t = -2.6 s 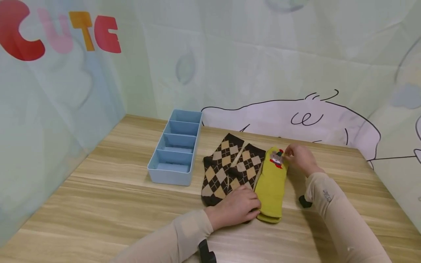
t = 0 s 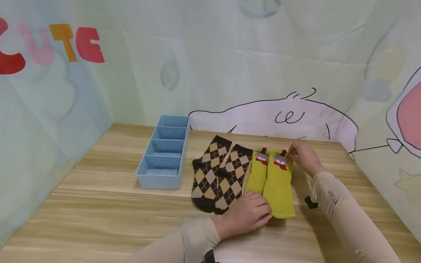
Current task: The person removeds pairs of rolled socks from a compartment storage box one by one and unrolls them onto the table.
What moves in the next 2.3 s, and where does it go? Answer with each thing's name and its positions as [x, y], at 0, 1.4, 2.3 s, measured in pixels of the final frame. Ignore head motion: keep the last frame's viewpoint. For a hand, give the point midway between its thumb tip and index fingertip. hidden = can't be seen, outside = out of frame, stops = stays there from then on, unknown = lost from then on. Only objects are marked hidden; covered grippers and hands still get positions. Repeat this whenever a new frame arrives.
yellow sock with cartoon face: [279, 185] [286, 193] [286, 195]
left hand: [262, 213] [270, 224] [266, 220]

